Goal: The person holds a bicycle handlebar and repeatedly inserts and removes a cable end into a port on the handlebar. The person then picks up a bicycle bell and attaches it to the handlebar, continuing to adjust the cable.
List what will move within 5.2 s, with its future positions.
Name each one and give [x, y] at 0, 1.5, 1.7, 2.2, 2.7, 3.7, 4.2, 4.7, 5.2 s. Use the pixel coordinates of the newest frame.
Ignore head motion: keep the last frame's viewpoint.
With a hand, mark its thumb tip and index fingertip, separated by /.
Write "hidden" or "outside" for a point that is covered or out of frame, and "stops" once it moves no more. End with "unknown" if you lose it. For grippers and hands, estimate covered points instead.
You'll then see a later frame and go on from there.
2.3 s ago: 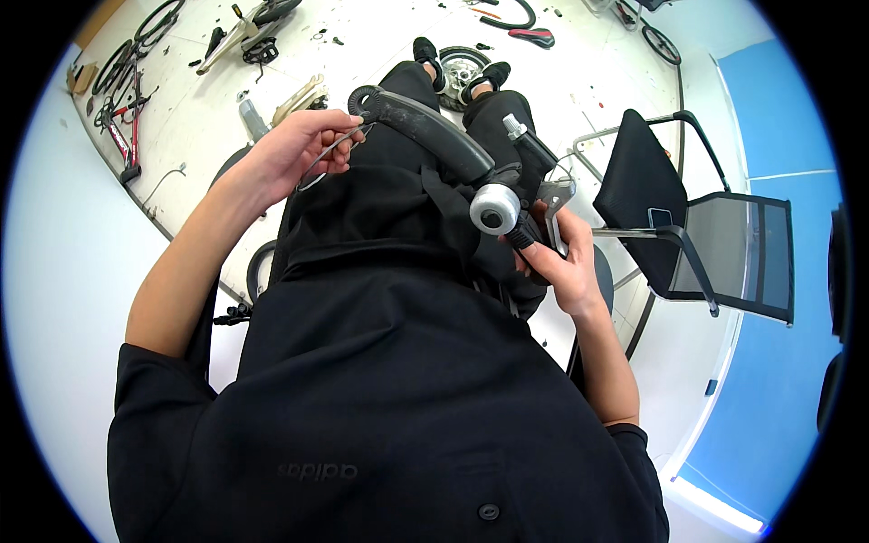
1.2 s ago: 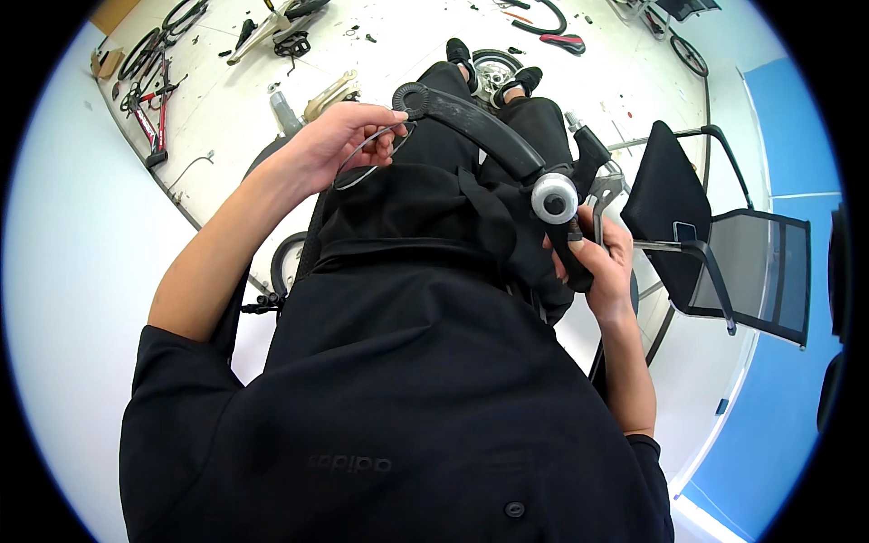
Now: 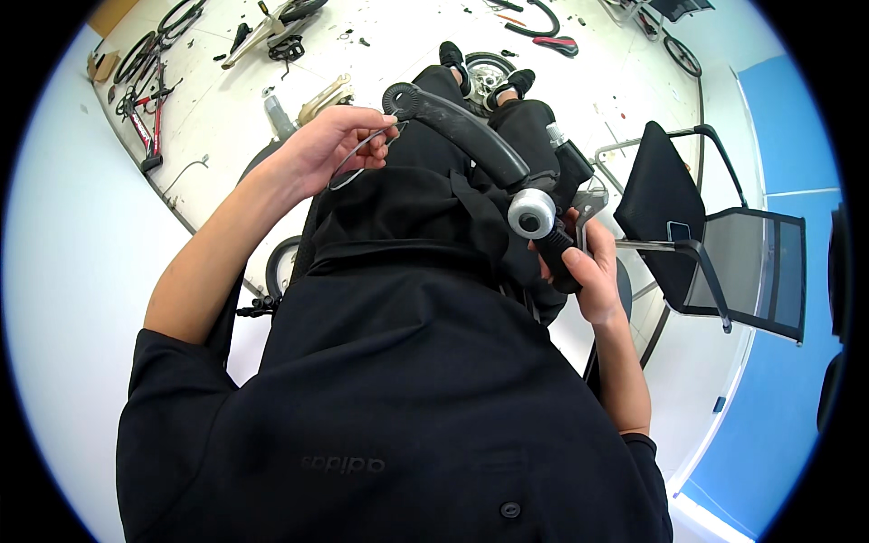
thin gray cable: [353, 149] [377, 153] [374, 154] [369, 154] [371, 154] [370, 147] [371, 150] [370, 148] [375, 143]
right hand: [564, 255]/[545, 219] [572, 250]/[547, 240] [579, 247]/[549, 238] [568, 238]/[551, 232] [574, 237]/[550, 225] [581, 237]/[550, 225] [585, 233]/[549, 231] [583, 228]/[547, 228] [576, 227]/[544, 220]

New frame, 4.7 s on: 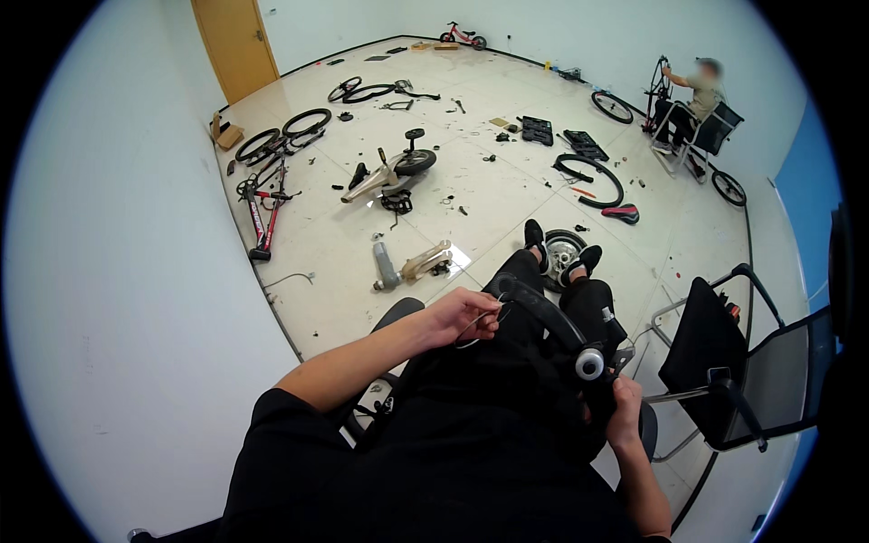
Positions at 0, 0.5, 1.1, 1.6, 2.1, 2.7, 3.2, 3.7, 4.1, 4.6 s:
right hand: [615, 381]/[591, 384] [609, 380]/[590, 378] [610, 379]/[585, 391] [613, 374]/[588, 392] [619, 367]/[590, 391] stops

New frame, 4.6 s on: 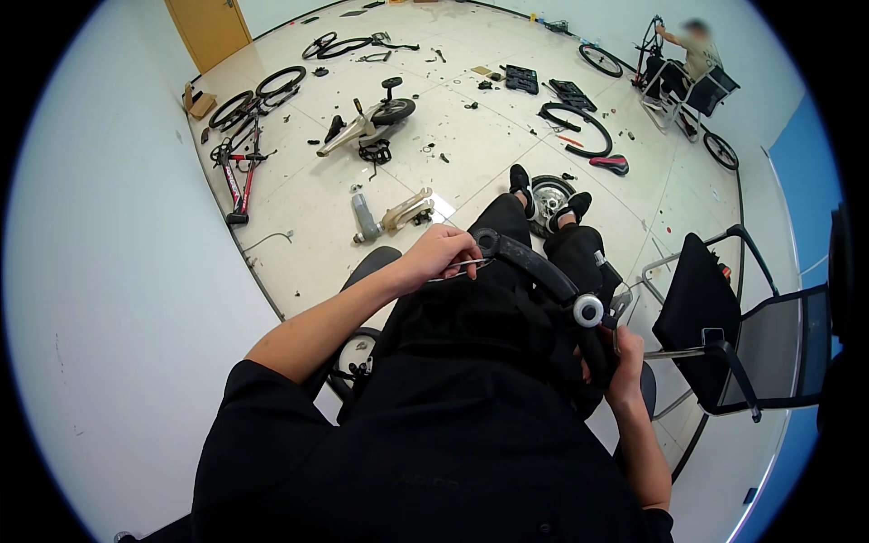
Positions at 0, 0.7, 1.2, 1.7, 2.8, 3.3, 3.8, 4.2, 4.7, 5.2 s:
right hand: [623, 325]/[585, 351] [621, 324]/[587, 327] [621, 322]/[586, 332] [623, 323]/[587, 340] [621, 321]/[587, 346] [625, 323]/[589, 341] [623, 317]/[589, 326] [625, 319]/[589, 333] [626, 319]/[588, 339] [624, 319]/[589, 324]

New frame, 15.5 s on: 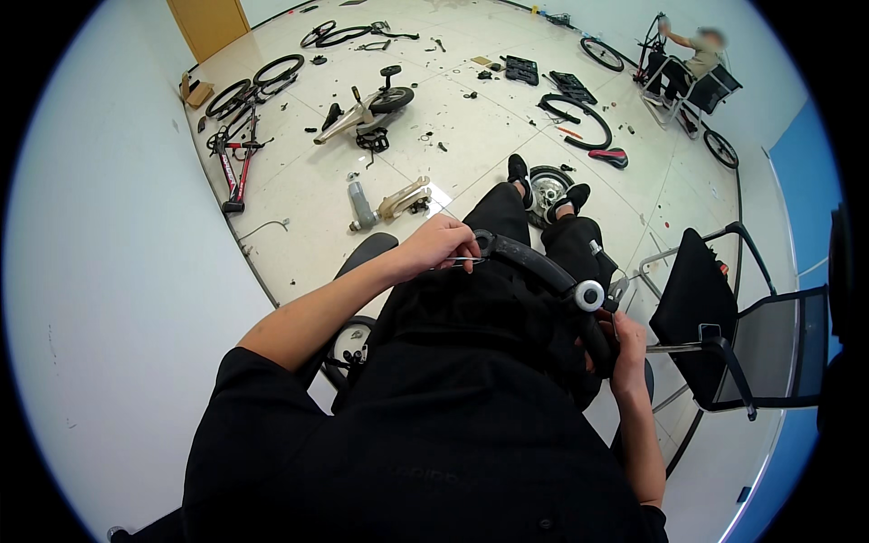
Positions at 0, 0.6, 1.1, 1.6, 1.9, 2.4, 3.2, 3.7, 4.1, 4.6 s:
right hand: [622, 311]/[590, 318] [622, 311]/[591, 315] [622, 311]/[590, 316] [621, 314]/[590, 318] [620, 314]/[589, 319] [619, 313]/[589, 322] [620, 314]/[590, 326] [619, 314]/[592, 329] [618, 315]/[593, 336] [616, 316]/[594, 336]

